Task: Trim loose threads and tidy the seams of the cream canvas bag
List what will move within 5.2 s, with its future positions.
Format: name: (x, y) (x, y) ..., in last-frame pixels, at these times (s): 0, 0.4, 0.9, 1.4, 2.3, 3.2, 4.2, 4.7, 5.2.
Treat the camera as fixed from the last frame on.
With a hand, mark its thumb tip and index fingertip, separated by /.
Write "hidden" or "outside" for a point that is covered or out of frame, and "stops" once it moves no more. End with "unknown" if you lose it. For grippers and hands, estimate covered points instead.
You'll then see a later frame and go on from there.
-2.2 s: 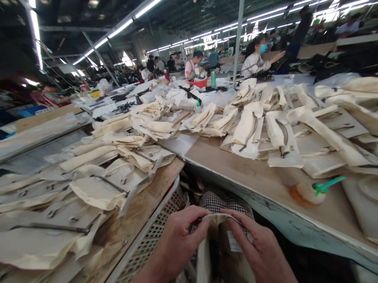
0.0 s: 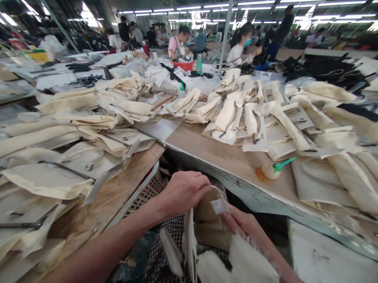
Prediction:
cream canvas bag: (220, 244) (221, 254) (210, 252) (226, 261) (200, 255) (212, 252) (205, 253) (210, 229) (209, 229)
left hand: (207, 186)/(207, 190) (210, 192)/(205, 197) (206, 194)/(202, 196) (220, 193)/(213, 198) (173, 258)/(171, 282) (181, 263)/(183, 282) (203, 201)/(214, 200) (206, 198)/(217, 185) (209, 199)/(214, 198)
right hand: (221, 212)/(211, 206) (232, 214)/(242, 242) (216, 242)/(237, 254) (237, 225)/(246, 237) (198, 197)/(192, 190) (206, 196)/(200, 186) unknown

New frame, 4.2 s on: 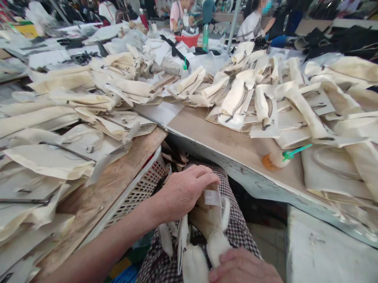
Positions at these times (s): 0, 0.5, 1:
cream canvas bag: (207, 236) (212, 214) (212, 214)
left hand: (206, 187)/(218, 186) (209, 184)/(222, 171) (212, 185)/(218, 184)

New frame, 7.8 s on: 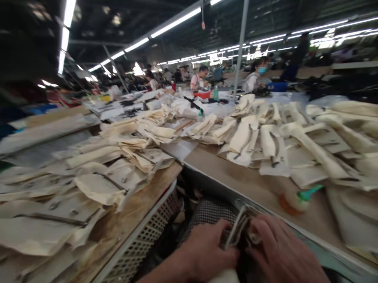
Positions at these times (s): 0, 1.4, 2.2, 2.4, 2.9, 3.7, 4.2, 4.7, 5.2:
cream canvas bag: (236, 255) (246, 266) (244, 263) (240, 259) (242, 249) (246, 247) (243, 249) (245, 249) (240, 249)
left hand: (240, 254)/(239, 238) (234, 257)/(231, 245) (222, 237)/(220, 257) (226, 228)/(225, 243) (235, 210)/(235, 221) (236, 213)/(238, 220) (238, 216)/(238, 217) (240, 211)/(244, 209) (240, 213)/(240, 218)
right hand: (268, 242)/(254, 228) (246, 216)/(248, 220) (241, 208)/(244, 216) (241, 208)/(243, 215) (245, 210)/(245, 215) (248, 207)/(246, 213) (250, 207)/(246, 212) (255, 208)/(244, 208) (252, 208)/(248, 212)

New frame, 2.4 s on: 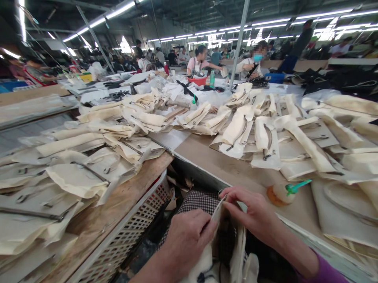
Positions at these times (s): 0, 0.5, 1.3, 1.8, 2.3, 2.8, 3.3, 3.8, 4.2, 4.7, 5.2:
cream canvas bag: (223, 253) (226, 243) (231, 240) (227, 241) (230, 242) (224, 242) (226, 245) (217, 251) (218, 252) (217, 249) (213, 237)
left hand: (211, 221)/(210, 235) (222, 204)/(221, 214) (223, 206)/(225, 212) (224, 208)/(224, 209) (227, 205)/(232, 202) (227, 206)/(226, 210) (223, 214)/(218, 214) (226, 206)/(218, 216) (206, 233)/(194, 248) (201, 238)/(199, 223) (207, 212)/(216, 196)
right hand: (228, 201)/(230, 209) (233, 203)/(232, 209) (236, 200)/(233, 206) (237, 201)/(233, 205) (242, 202)/(232, 201) (240, 201)/(235, 205) (233, 199)/(234, 202) (231, 199)/(233, 203) (229, 197)/(230, 200) (218, 195)/(216, 196) (240, 191)/(231, 188)

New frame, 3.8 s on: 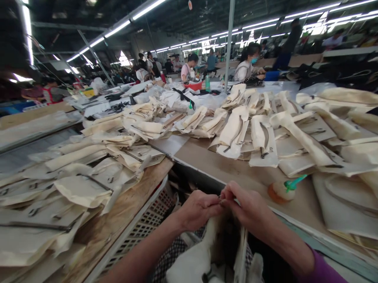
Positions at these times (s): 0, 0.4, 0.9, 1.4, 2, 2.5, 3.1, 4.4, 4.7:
cream canvas bag: (216, 252) (217, 253) (216, 250) (211, 238) (233, 253) (238, 256) (241, 253) (229, 249) (233, 252)
left hand: (224, 207)/(217, 218) (206, 235)/(194, 251) (201, 240)/(199, 226) (205, 214)/(213, 198) (226, 227)/(223, 226) (227, 226)/(225, 234) (233, 221)/(231, 231) (219, 220)/(221, 226) (217, 221)/(217, 229)
right hand: (228, 200)/(230, 204) (225, 197)/(226, 201) (216, 197)/(214, 198) (235, 191)/(227, 189) (262, 214)/(254, 211) (261, 213)/(253, 210) (261, 211)/(252, 209) (257, 208)/(250, 208) (255, 208)/(247, 207)

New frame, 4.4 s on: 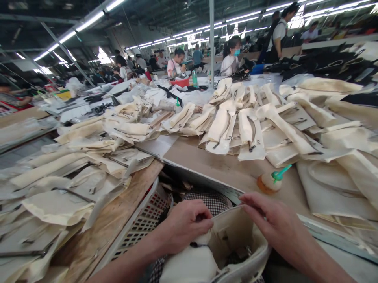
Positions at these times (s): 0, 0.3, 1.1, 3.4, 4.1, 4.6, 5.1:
cream canvas bag: (220, 252) (224, 254) (222, 261) (214, 246) (236, 248) (240, 269) (224, 255)
left hand: (209, 222)/(211, 228) (208, 223)/(207, 232) (221, 215)/(217, 224) (203, 216)/(206, 207) (228, 201)/(229, 208) (198, 225)/(202, 237) (192, 219)/(196, 228)
right hand: (246, 205)/(240, 205) (243, 206)/(237, 204) (236, 211)/(228, 209) (231, 260)/(227, 223) (251, 258)/(242, 221) (239, 241)/(233, 219) (228, 234)/(220, 221)

